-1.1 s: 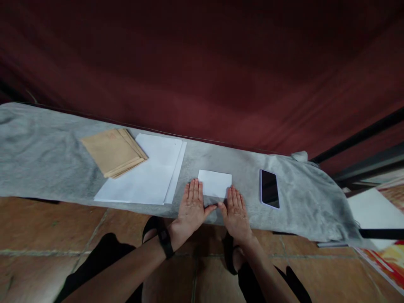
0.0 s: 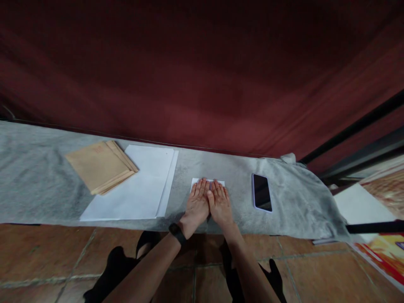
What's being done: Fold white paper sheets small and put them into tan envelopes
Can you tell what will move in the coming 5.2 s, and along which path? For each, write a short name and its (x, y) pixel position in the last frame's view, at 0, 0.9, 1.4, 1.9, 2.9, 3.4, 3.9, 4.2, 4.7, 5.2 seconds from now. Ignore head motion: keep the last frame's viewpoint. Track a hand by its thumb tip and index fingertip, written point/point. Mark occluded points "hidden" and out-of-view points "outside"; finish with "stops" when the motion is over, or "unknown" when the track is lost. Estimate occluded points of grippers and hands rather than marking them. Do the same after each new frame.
left hand: (206, 197)/(208, 184) (197, 195)/(192, 180) (203, 213)/(209, 196) (201, 213)/(202, 195) (214, 232)/(215, 214) (213, 227)/(215, 212) (209, 202)/(213, 192) (222, 207)/(227, 200) (223, 198)/(227, 188) (208, 194)/(209, 181)
right hand: (210, 194)/(211, 184) (216, 195)/(224, 184) (202, 212)/(205, 194) (208, 212)/(213, 195) (198, 204)/(193, 196) (204, 190)/(202, 182) (215, 209)/(213, 198) (213, 220)/(212, 205) (212, 220)/(211, 207) (218, 212)/(213, 202)

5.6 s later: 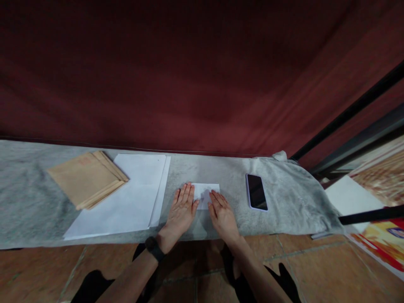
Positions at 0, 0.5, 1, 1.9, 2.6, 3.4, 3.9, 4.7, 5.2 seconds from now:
folded white paper: (202, 196) (201, 196) (203, 196) (205, 186) (206, 198) stops
left hand: (197, 202)/(193, 187) (195, 203)/(191, 189) (198, 203)/(190, 188) (186, 188)/(179, 174) (185, 208)/(197, 206) (189, 210)/(197, 205) (196, 207)/(198, 202) (201, 207)/(207, 190) (202, 203)/(196, 190)
right hand: (210, 205)/(208, 194) (208, 202)/(214, 188) (219, 196)/(220, 187) (223, 187)/(222, 189) (225, 198)/(217, 196) (223, 199)/(214, 193) (223, 197)/(215, 193) (202, 201)/(202, 190) (209, 201)/(216, 188)

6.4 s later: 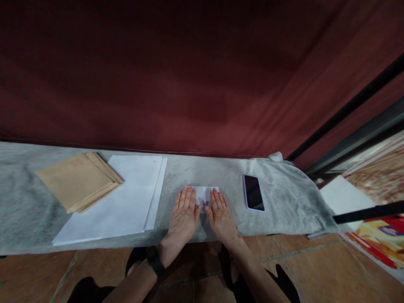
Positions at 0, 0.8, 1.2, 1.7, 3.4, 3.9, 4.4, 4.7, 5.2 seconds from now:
left hand: (197, 208)/(193, 191) (201, 214)/(200, 196) (210, 226)/(212, 210) (213, 234)/(214, 214) (207, 212)/(208, 196) (206, 212)/(207, 196) (204, 213)/(204, 197) (200, 207)/(202, 192) (197, 203)/(194, 190)

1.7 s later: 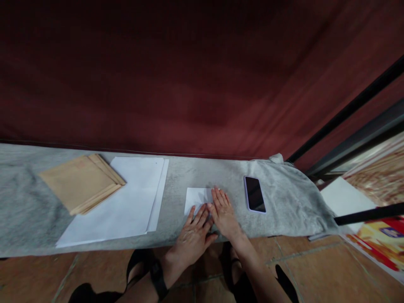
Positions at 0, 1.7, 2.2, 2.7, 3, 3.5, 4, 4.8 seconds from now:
left hand: (215, 236)/(216, 216) (209, 214)/(210, 198) (208, 214)/(209, 198) (206, 215)/(206, 199) (202, 209)/(204, 194) (200, 205)/(196, 192) (208, 209)/(202, 192) (204, 213)/(200, 195)

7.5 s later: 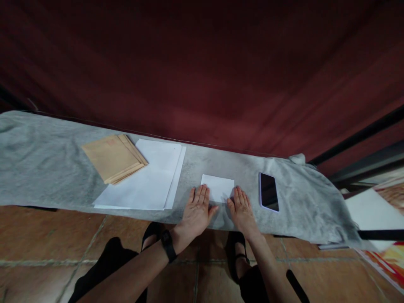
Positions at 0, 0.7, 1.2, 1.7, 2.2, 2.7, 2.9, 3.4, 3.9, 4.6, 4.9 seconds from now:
left hand: (215, 206)/(209, 188) (212, 191)/(213, 178) (210, 191)/(203, 177) (213, 196)/(212, 179) (217, 204)/(217, 188) (218, 208)/(213, 187) (220, 208)/(215, 187) (218, 204)/(219, 188) (222, 217)/(222, 197) stops
right hand: (230, 202)/(235, 188) (218, 191)/(222, 181) (222, 193)/(231, 181) (225, 196)/(231, 183) (220, 203)/(225, 188) (224, 205)/(231, 189) (226, 203)/(231, 189) (221, 201)/(224, 187) (222, 202)/(227, 187) (231, 200)/(233, 187) (236, 197)/(237, 186)

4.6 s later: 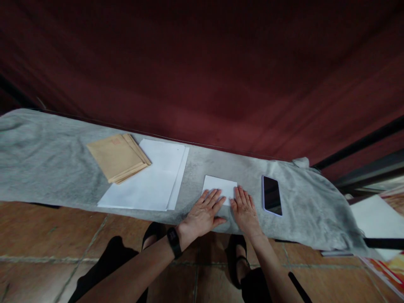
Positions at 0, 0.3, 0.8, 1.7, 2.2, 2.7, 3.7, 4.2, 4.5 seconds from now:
left hand: (225, 221)/(225, 200) (226, 221)/(225, 199) (223, 215)/(223, 198) (228, 195)/(220, 179) (220, 194)/(211, 178) (220, 196)/(211, 178) (221, 206)/(227, 190) (226, 213)/(223, 192) (230, 222)/(228, 201)
right hand: (234, 202)/(236, 189) (239, 200)/(240, 188) (225, 202)/(226, 189) (226, 195)/(228, 184) (227, 195)/(233, 184) (230, 196)/(236, 185) (226, 202)/(226, 189) (228, 205)/(232, 190) (230, 206)/(231, 192)

